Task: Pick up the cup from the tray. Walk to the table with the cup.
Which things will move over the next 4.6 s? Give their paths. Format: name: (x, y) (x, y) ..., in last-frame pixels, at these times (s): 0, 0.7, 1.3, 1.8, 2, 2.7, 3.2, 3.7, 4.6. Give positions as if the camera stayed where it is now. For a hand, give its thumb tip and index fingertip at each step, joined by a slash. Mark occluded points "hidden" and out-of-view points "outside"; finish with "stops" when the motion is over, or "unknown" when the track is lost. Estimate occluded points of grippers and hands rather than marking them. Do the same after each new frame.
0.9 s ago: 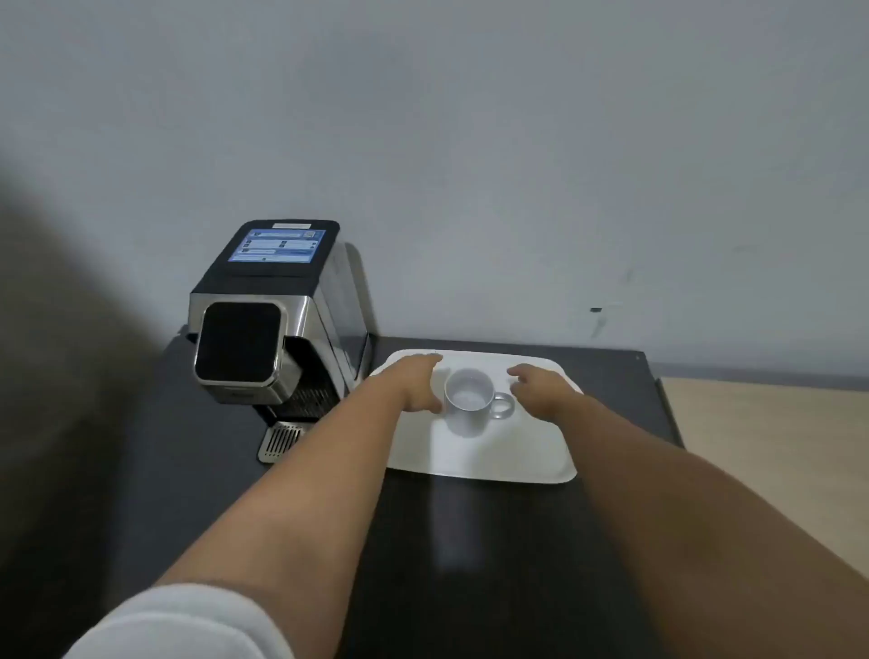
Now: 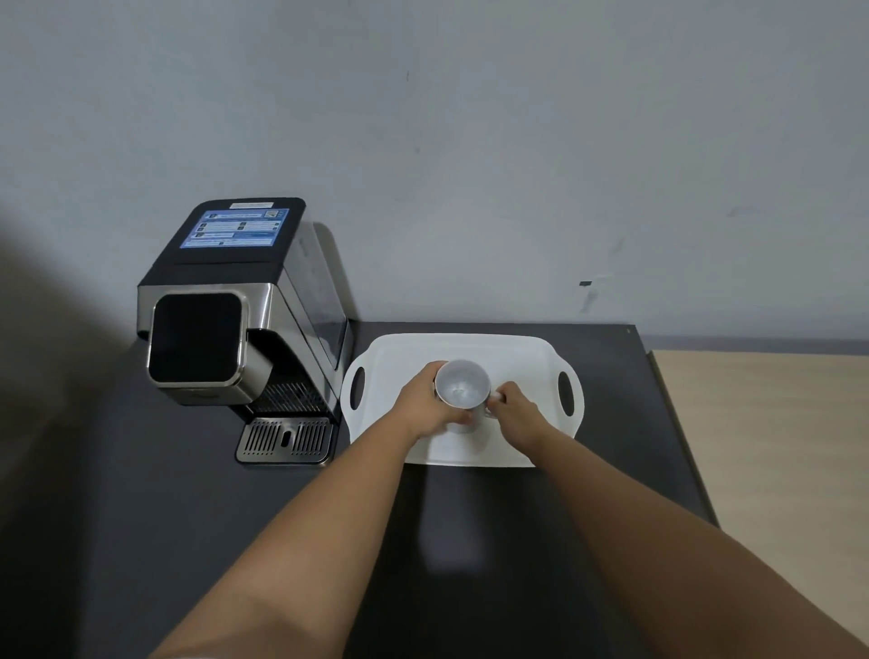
light gray mug: (463, 391) (533, 453) outside hidden hidden hidden hidden hidden hidden
left hand: (474, 418)/(458, 370) (542, 486)/(536, 399) outside unknown
right hand: (493, 396)/(492, 404) (583, 461)/(582, 488) outside unknown

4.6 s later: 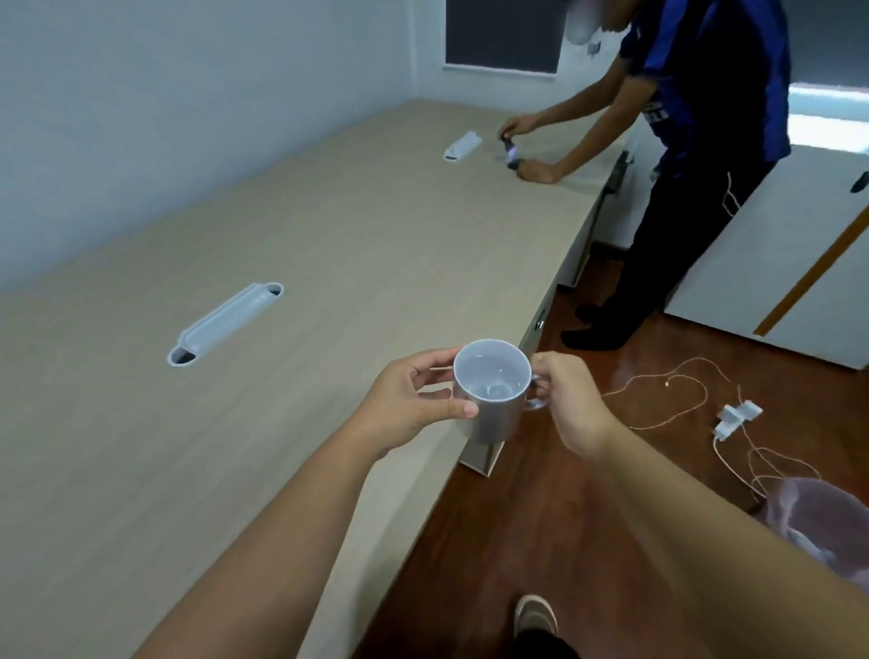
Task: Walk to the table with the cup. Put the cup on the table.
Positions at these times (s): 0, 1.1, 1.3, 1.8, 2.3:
light gray mug: (492, 389) (334, 311) (315, 312) (286, 322) (279, 324)
left hand: (475, 410)/(468, 356) (337, 337)/(312, 309) (319, 335)/(295, 308) (288, 339)/(264, 320) (281, 342)/(255, 325)
right hand: (530, 373)/(546, 381) (356, 296)/(362, 301) (337, 302)/(339, 304) (304, 307)/(307, 302) (298, 309)/(300, 304)

